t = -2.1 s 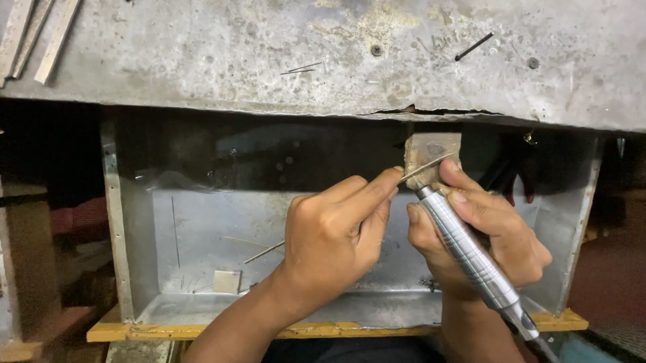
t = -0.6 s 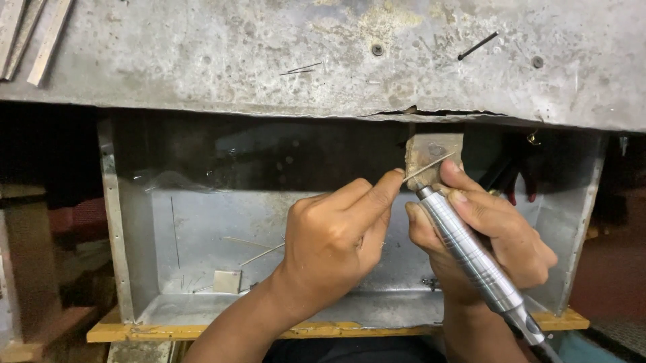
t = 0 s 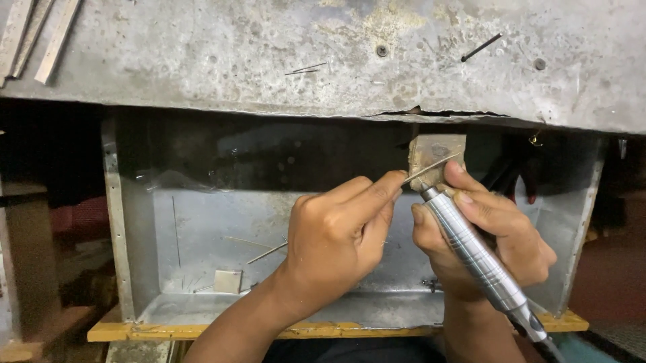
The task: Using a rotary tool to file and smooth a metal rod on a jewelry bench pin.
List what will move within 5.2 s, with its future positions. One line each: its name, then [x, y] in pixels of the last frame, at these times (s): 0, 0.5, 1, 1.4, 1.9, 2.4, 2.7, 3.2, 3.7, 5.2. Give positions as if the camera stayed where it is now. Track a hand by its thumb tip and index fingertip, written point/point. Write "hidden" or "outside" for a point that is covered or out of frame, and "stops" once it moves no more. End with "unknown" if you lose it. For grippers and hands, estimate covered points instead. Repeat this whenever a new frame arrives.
left hand: [386, 192]/[405, 176] [393, 193]/[408, 179] [396, 192]/[410, 180] [393, 194]/[408, 179] [383, 192]/[405, 176] [379, 196]/[405, 179] [378, 198]/[404, 176] [376, 198]/[407, 174] [373, 197]/[405, 173] [371, 202]/[404, 174]
right hand: [422, 195]/[461, 208] [420, 195]/[462, 208] [418, 203]/[463, 207] [416, 205]/[463, 209] [416, 204]/[461, 210] [416, 200]/[461, 209] [412, 197]/[460, 207] [419, 198]/[463, 207] [428, 193]/[463, 209] [409, 196]/[459, 206]

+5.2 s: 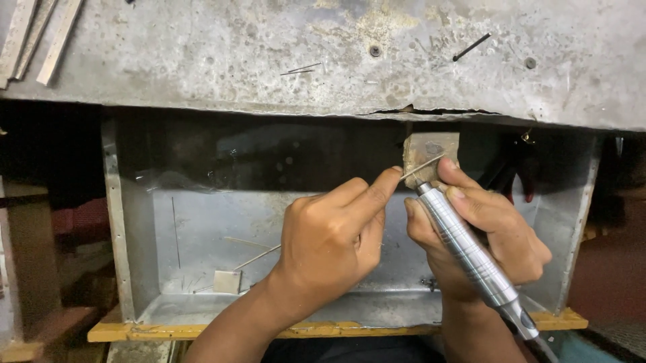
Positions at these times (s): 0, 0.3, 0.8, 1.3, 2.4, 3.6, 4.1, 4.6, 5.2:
left hand: [367, 200]/[399, 172] [375, 196]/[399, 175] [374, 194]/[399, 170] [371, 195]/[400, 171] [381, 191]/[399, 169] [369, 194]/[399, 172] [369, 199]/[399, 171] stops

